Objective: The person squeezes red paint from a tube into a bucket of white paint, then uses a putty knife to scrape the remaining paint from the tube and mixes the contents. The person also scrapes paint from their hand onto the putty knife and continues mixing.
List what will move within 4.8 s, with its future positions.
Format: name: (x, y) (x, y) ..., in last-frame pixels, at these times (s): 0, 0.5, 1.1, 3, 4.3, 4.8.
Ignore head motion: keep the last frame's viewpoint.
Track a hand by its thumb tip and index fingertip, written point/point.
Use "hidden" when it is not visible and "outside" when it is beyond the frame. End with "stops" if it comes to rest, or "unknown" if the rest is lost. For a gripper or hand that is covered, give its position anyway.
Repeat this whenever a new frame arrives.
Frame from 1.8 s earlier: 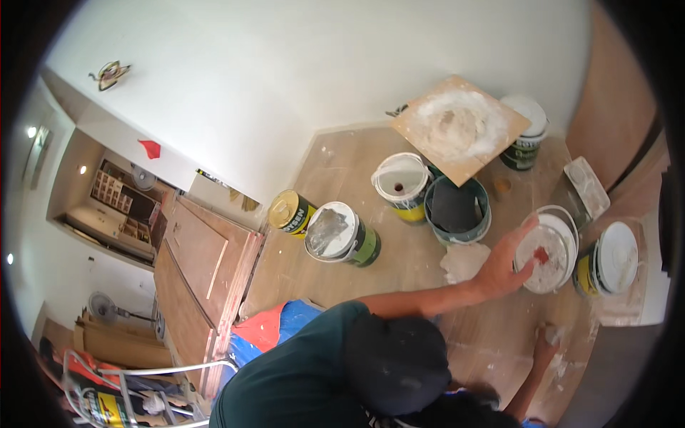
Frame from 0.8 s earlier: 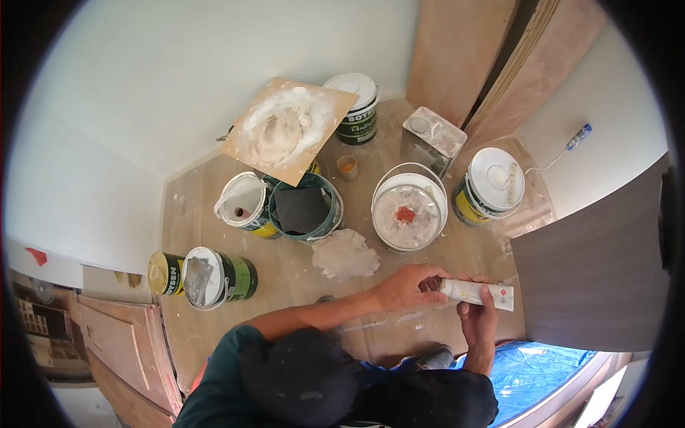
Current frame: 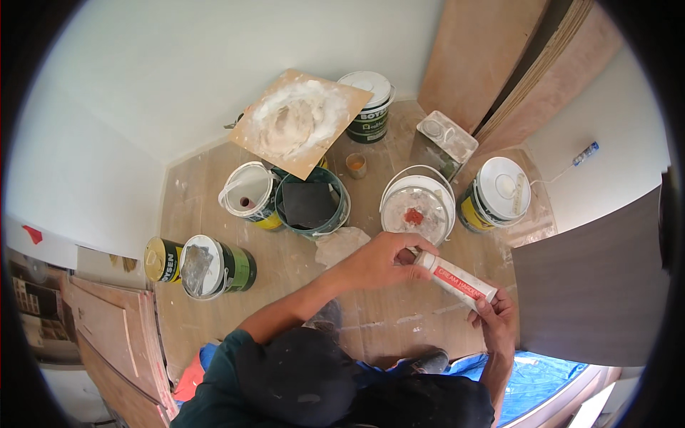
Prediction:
white tube with red label: (462, 282) (464, 267) (454, 262) (425, 188) (429, 169) (428, 171)
small white tube cap: (425, 261) (418, 268) (416, 287) (395, 289) stops
left hand: (427, 273)/(431, 259) (421, 252)/(421, 272) (425, 279)/(420, 299) (419, 191)/(415, 184) (426, 188)/(421, 185) (420, 194)/(413, 193)
right hand: (482, 300)/(479, 286) (495, 266)/(490, 263) (479, 241)/(480, 236) (438, 173)/(438, 167) (422, 207)/(428, 193) (421, 208)/(430, 190)

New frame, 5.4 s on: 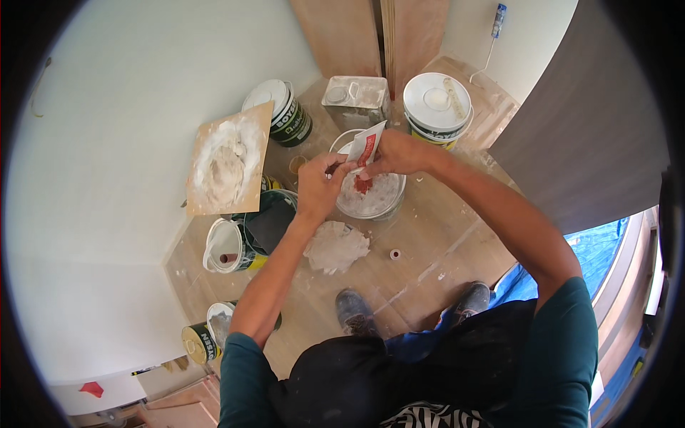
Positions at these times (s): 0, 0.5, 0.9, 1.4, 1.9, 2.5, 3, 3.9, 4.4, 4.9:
white tube with red label: (365, 147) (361, 155) (358, 162) (357, 188) (355, 175) (357, 132) (364, 128) (325, 130) (332, 133) (300, 176)
left hand: (352, 165)/(346, 161) (351, 175)/(346, 163) (353, 175)/(353, 165) (349, 191)/(354, 173) (347, 183)/(350, 168) (346, 155)/(341, 155) (361, 147)/(344, 136) (330, 146)/(340, 141) (354, 153)/(348, 147) (290, 170)/(311, 169)
right hand: (365, 178)/(361, 164) (362, 175)/(362, 162) (364, 174)/(363, 169) (367, 187)/(366, 177) (371, 174)/(365, 168) (355, 170)/(361, 157) (349, 161)/(353, 141) (337, 175)/(347, 156) (344, 162)/(349, 154) (415, 270)/(397, 249)

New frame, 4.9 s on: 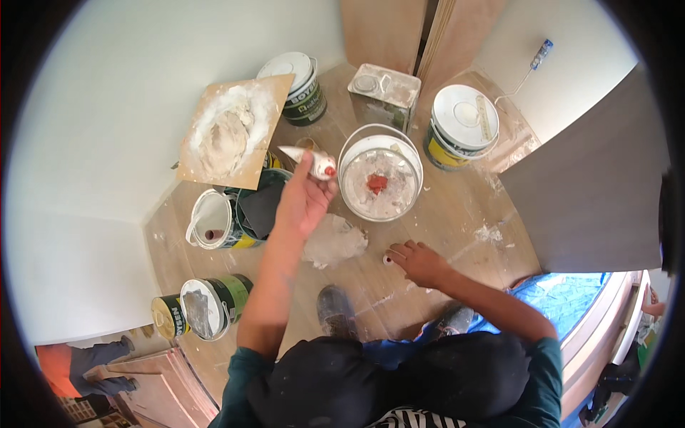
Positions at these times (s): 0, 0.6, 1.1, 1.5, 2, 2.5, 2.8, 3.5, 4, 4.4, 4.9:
white tube with red label: (310, 162) (326, 184) (353, 195) (374, 198) (389, 201) (394, 203) (401, 206) (395, 203) (408, 203) (411, 195) (413, 195)
small white tube cap: (387, 259) (403, 248) (420, 215) (432, 217) (446, 226) (450, 225) (457, 234) (448, 231) (448, 238) (444, 240) (428, 250)
left hand: (302, 154)/(323, 157) (335, 184)/(341, 176) (388, 210)/(376, 185) (412, 220)/(398, 186) (425, 228)/(412, 188) (431, 228)/(420, 194) (437, 236)/(429, 202) (429, 231)/(425, 200) (432, 227)/(425, 198) (434, 233)/(429, 200) (429, 233)/(426, 209)
right hand: (404, 279)/(390, 255) (401, 263)/(402, 242) (410, 233)/(419, 205) (427, 223)/(433, 207) (460, 211)/(438, 223) (468, 207)/(450, 222) (465, 214)/(452, 231) (470, 215)/(449, 234) (457, 221)/(440, 236) (455, 229)/(439, 238) (443, 241)/(427, 236)

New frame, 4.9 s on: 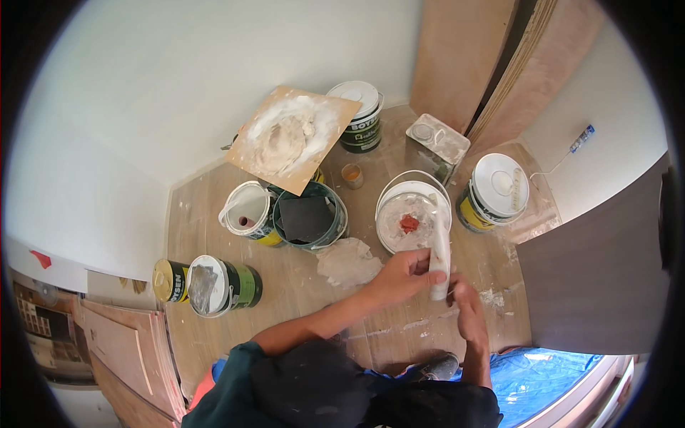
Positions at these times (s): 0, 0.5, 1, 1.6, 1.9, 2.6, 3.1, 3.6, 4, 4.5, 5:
white tube with red label: (440, 242) (479, 283) (501, 275) (434, 294) (438, 309) (501, 268) (499, 273) (500, 274) (479, 292) (482, 313) (478, 296)
small white tube cap: (439, 293) hidden hidden hidden hidden hidden (478, 257) (478, 258) (458, 291) (431, 330) (466, 300)
left hand: (445, 278)/(447, 257) (447, 300)/(448, 264) (431, 289)/(435, 256) (445, 315)/(445, 280) (432, 323)/(456, 285) (427, 288)/(427, 241) (425, 280)/(423, 234) (424, 324)/(440, 297) (432, 333)/(444, 297) (441, 313)/(442, 331) (432, 278)/(436, 275)
right hand: (455, 288)/(441, 282) (467, 294)/(480, 270) (477, 282)/(482, 277) (428, 312)/(442, 293) (427, 321)/(448, 289) (483, 270)/(496, 263) (481, 272)/(493, 264) (480, 272)/(490, 263) (456, 299)/(463, 295) (484, 321)/(483, 294) (465, 300)/(478, 290)

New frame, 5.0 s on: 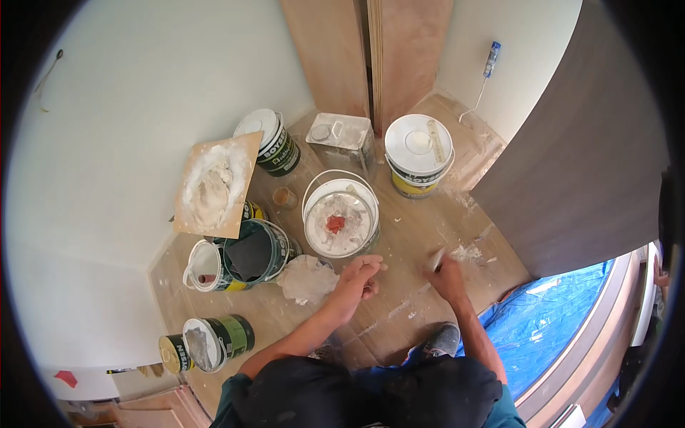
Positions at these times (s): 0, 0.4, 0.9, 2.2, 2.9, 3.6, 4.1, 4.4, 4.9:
white tube with red label: (438, 260) (457, 267) (433, 269) (376, 280) (347, 211) (353, 212) (345, 205) (345, 213) (350, 213)
small white tube cap: (413, 274) (429, 238) (391, 276) (354, 290) (327, 292) (322, 293) (326, 292) (334, 290) (354, 246)
left hand: (374, 266)/(381, 261) (378, 270)/(380, 260) (398, 287)/(394, 267) (349, 273)/(362, 298) (319, 278)/(331, 289) (312, 278)/(327, 290) (318, 279)/(331, 288) (324, 278)/(340, 289) (350, 230)/(369, 237)
right hand: (426, 270)/(436, 254) (439, 256)/(449, 247) (432, 264)/(425, 257) (386, 287)/(382, 266) (355, 217)/(352, 204) (356, 217)/(363, 205) (354, 215)/(340, 196) (346, 223)/(346, 207) (349, 216)/(355, 211)

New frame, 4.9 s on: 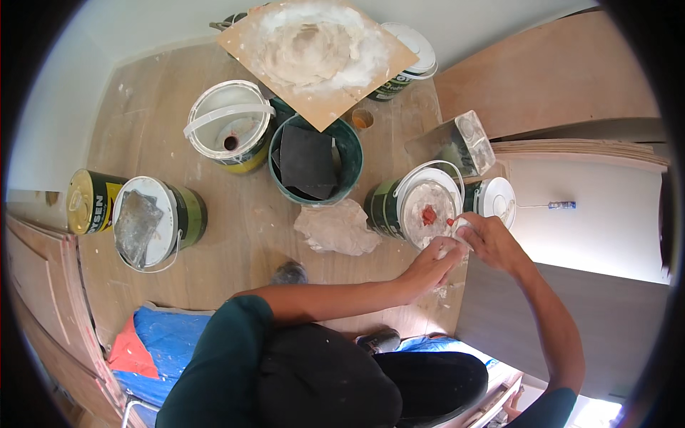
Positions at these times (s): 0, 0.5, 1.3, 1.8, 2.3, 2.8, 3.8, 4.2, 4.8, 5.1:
white tube with red label: (460, 227) (460, 224) (458, 216) (472, 242) (465, 253) (467, 259) (465, 272) (484, 266) (464, 273) (456, 271)
small white tube cap: (442, 254) hidden hidden (452, 277) hidden hidden hidden (439, 273) (365, 259) (346, 231)
left hand: (461, 246)/(457, 257) (453, 229)/(461, 244) (452, 225)/(463, 238) (468, 271)/(465, 273) (482, 272)/(477, 285) (482, 277)/(470, 295) (467, 294)/(459, 293) (442, 269)/(450, 273) (369, 275)/(373, 256) (353, 241)/(351, 216)
right hand: (462, 231)/(462, 227) (458, 226)/(465, 232) (458, 217)/(456, 216) (465, 244)/(466, 221) (459, 246)/(457, 237) (455, 253)/(460, 249) (466, 249)/(463, 237) (486, 242)/(482, 232) (453, 281)/(460, 260) (444, 278)/(447, 257)

